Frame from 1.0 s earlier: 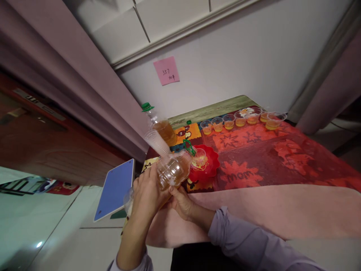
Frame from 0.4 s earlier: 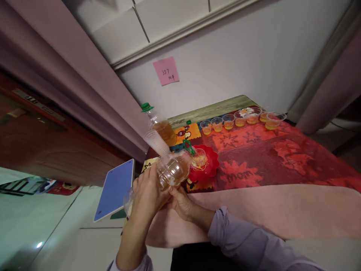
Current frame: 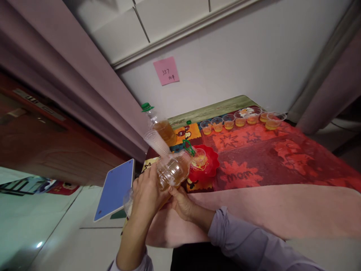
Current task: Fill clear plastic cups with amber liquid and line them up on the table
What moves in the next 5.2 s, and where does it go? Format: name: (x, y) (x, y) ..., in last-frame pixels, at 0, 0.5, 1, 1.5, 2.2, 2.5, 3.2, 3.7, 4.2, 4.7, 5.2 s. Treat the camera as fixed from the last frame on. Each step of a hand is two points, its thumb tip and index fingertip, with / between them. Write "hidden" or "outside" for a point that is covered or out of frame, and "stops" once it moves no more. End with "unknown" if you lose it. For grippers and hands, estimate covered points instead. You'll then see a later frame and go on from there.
open plastic jug with green handle: (166, 175) (166, 175) (166, 175) (166, 175) (166, 175) (166, 175) (166, 175) (157, 178) (138, 199) stops
clear plastic cup: (199, 159) (199, 159) (199, 159) (199, 159) (199, 159) (199, 159) (199, 159) (199, 159) (199, 159) (200, 158) (204, 153)
left hand: (168, 185)/(158, 164) (168, 185)/(158, 164) (168, 185)/(159, 164) (167, 185)/(158, 164) (167, 186)/(157, 164) (167, 185)/(157, 164) (165, 185)/(155, 164) (166, 195)/(136, 181) (151, 207)/(128, 204) stops
right hand: (168, 187)/(163, 181) (168, 187)/(164, 181) (168, 187)/(163, 181) (168, 188)/(163, 181) (168, 187)/(164, 181) (168, 188)/(163, 181) (167, 188)/(164, 182) (157, 204)/(163, 178) (160, 206)/(163, 192) (196, 174)/(196, 166) (197, 162)/(202, 148)

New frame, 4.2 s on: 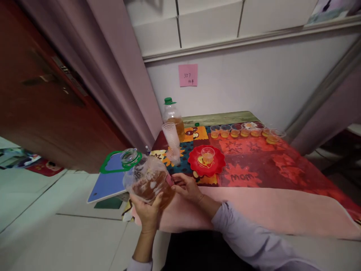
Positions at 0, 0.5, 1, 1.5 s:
right hand: (169, 190)/(171, 179) (207, 166)/(206, 160) (204, 158)/(210, 148) (205, 157)/(207, 148)

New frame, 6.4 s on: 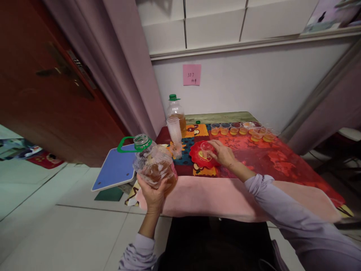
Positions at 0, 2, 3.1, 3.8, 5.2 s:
open plastic jug with green handle: (155, 166) (177, 160) (180, 158) (181, 157) (182, 157)
left hand: (166, 176)/(144, 168) (182, 164)/(172, 151) (185, 162)/(176, 148) stops
right hand: (210, 151)/(207, 143) (185, 165)/(178, 161) (187, 162)/(177, 161) stops

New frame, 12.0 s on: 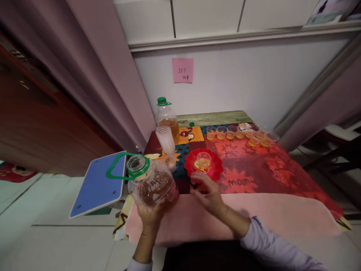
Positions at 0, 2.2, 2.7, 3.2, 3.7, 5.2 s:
open plastic jug with green handle: (152, 184) (152, 186) (155, 184) (155, 183) (155, 183) (160, 179)
clear plastic cup: (171, 161) (171, 161) (171, 160) (171, 159) (198, 150) (206, 160)
left hand: (162, 194)/(139, 182) (161, 196)/(140, 185) (162, 196)/(144, 182) (163, 198)/(145, 183) (163, 198)/(141, 184) (172, 194)/(148, 180)
right hand: (191, 188)/(190, 176) (191, 164)/(187, 157) unknown

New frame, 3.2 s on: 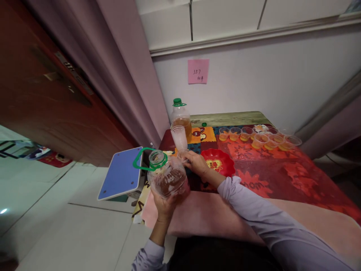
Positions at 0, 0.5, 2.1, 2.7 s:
open plastic jug with green handle: (169, 177) (169, 177) (174, 173) (189, 170)
clear plastic cup: (183, 156) (210, 149) (217, 159) (217, 159)
left hand: (176, 190)/(159, 176) (176, 191)/(156, 176) (184, 188)/(163, 173) (196, 182)/(176, 162)
right hand: (182, 164)/(180, 158) (215, 151)/(211, 152) (196, 170)/(183, 168) (196, 168)/(183, 167)

